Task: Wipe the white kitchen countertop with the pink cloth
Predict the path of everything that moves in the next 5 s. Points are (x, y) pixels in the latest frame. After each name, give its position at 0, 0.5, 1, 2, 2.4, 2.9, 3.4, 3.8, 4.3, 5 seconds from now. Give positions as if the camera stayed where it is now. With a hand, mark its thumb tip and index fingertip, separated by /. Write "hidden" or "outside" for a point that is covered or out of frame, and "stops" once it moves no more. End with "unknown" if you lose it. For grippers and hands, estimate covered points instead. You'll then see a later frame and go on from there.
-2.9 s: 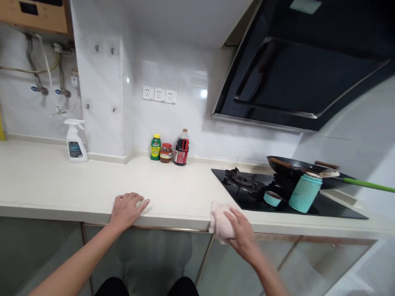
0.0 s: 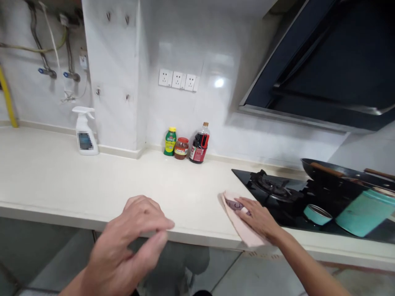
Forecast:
pink cloth: (244, 219) (229, 204) (236, 225) (176, 168) (157, 164) (140, 182) (146, 187) (151, 191) (188, 221) (144, 222)
right hand: (238, 212)/(235, 201) (213, 202)/(215, 191) (234, 225)/(226, 213) (170, 166)/(170, 162) (149, 163)/(147, 160) (141, 181)/(132, 177) unknown

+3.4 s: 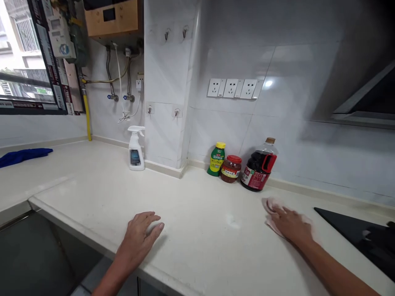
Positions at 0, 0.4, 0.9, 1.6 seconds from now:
pink cloth: (195, 218) (203, 228) outside (199, 283)
left hand: (160, 226)/(161, 221) (157, 221)/(158, 218) (158, 222)/(158, 221) (156, 218)/(157, 218)

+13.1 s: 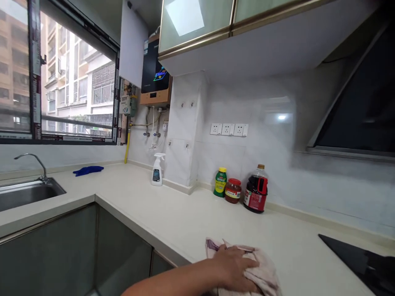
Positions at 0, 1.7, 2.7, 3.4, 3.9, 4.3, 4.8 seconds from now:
pink cloth: (247, 267) (222, 285) outside (235, 276) outside outside (219, 268)
left hand: outside/(260, 268) outside/(227, 282) outside/(270, 295) (204, 239)/(205, 234) (202, 242)/(203, 237) (205, 244)/(206, 238) (203, 233)/(202, 230)

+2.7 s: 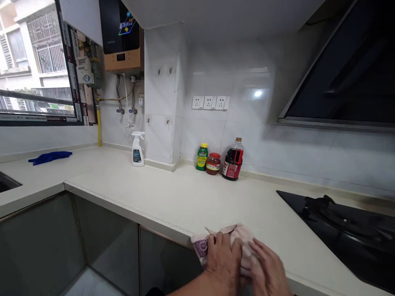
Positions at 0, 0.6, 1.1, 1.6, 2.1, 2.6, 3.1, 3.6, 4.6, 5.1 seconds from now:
pink cloth: (230, 247) (214, 233) (264, 259) (233, 245) (201, 230) (259, 244) (309, 257) (281, 217) (294, 224) (240, 193)
left hand: (246, 269)/(240, 241) (187, 209)/(187, 205) (185, 213)/(185, 208) (188, 213)/(188, 208) (185, 205)/(184, 202) (186, 212)/(185, 207) (187, 213)/(188, 207) (188, 211)/(188, 208) (187, 217)/(187, 209) (188, 216)/(188, 209)
right hand: (251, 261)/(247, 245) (188, 235)/(192, 227) (270, 280)/(256, 248) unknown

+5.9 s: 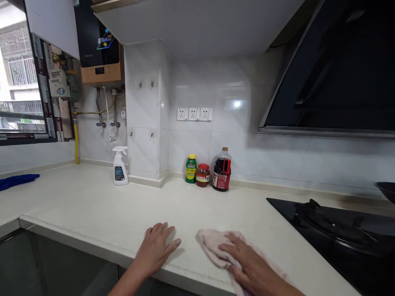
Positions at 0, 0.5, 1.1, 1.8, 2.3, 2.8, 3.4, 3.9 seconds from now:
pink cloth: (231, 255) (245, 220) (185, 263) (267, 246) (273, 224) outside outside outside
left hand: (177, 241)/(175, 230) (174, 235)/(175, 228) (162, 222)/(165, 216) (170, 228)/(170, 227) (171, 226)/(168, 227) (172, 230)/(168, 228) stops
right hand: (232, 264)/(221, 247) (232, 213)/(229, 209) (172, 271)/(163, 255) (271, 238)/(261, 228) (267, 219)/(270, 212) outside outside outside

